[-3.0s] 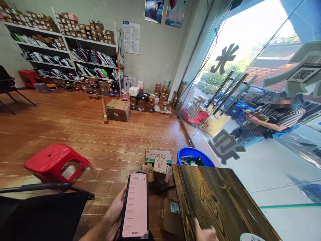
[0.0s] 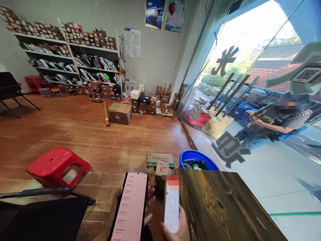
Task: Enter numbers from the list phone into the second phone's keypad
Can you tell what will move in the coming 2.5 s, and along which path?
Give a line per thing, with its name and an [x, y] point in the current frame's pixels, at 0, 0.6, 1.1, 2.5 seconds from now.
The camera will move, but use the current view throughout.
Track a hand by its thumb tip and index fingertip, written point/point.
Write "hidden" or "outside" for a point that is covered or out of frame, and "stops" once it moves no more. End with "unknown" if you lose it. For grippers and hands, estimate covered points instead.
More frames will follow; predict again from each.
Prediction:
black phone with pink list screen: [130, 208] [121, 216] hidden [116, 227]
smartphone with bright white and red screen: [172, 205] [150, 208] [150, 215] [149, 212]
left hand: [121, 188]/[149, 188] [116, 197]/[139, 202] unknown
right hand: [164, 221]/[174, 205] [156, 191]/[154, 188] [159, 188]/[155, 187] [148, 224]/[154, 196]

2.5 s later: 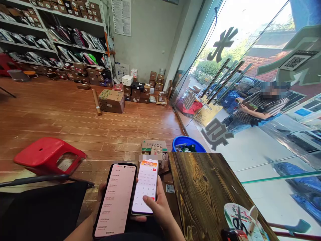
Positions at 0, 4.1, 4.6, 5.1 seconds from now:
left hand: [111, 184]/[137, 180] [108, 186]/[135, 186] [111, 185]/[139, 185] [109, 184]/[133, 187]
right hand: [145, 196]/[150, 174] [152, 193]/[149, 180] stops

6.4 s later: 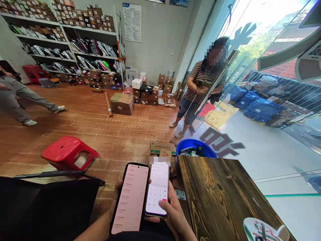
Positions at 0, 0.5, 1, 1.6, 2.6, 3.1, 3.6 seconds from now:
left hand: [127, 180]/[148, 184] [125, 182]/[149, 182] [125, 185]/[148, 183] [124, 183]/[149, 185] [121, 183]/[146, 184] [119, 185]/[146, 190] [120, 183]/[149, 185]
right hand: [160, 201]/[160, 176] [158, 203]/[160, 178] [155, 191]/[159, 179] [159, 205]/[159, 179] [167, 196]/[161, 177] [165, 194]/[160, 179] [165, 192]/[162, 175]

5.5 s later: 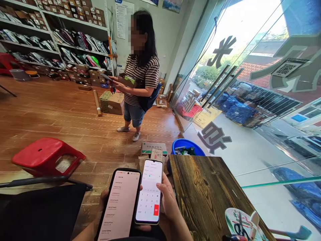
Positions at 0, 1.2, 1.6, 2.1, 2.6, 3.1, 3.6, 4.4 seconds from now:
black phone with pink list screen: hidden [119, 203] [119, 202] [117, 201] [119, 199] [119, 198] stops
right hand: [156, 183]/[154, 168] [153, 196]/[151, 175] [152, 197]/[151, 175] [153, 189]/[151, 175] [154, 190]/[153, 174] stops

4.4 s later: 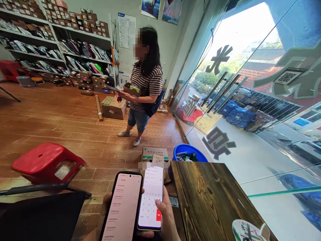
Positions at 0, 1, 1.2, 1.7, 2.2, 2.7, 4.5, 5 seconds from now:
black phone with pink list screen: [122, 208] [121, 212] [120, 213] [121, 214] [122, 214] [122, 209] [119, 208] [144, 212]
smartphone with bright white and red screen: [151, 198] [150, 200] [149, 200] [150, 200] [150, 200] [149, 199] [147, 202] [145, 194]
right hand: [157, 199]/[156, 180] [158, 194]/[154, 181] [155, 216]/[153, 184] [154, 208]/[152, 185] [151, 201]/[153, 184] [158, 198]/[151, 183] [156, 196]/[152, 167] [149, 205]/[160, 180]

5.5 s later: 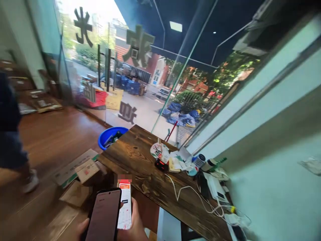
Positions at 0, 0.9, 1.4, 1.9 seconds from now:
black phone with pink list screen: [104, 216] [172, 167] [172, 167] [173, 170]
smartphone with bright white and red screen: [124, 204] [184, 178] stops
left hand: [107, 204]/[117, 196] [168, 153]/[175, 161] [170, 154]/[173, 158] [170, 156]/[175, 165]
right hand: [114, 226]/[124, 194] [181, 177]/[175, 162] [187, 162]/[180, 155] [188, 158]/[179, 150]

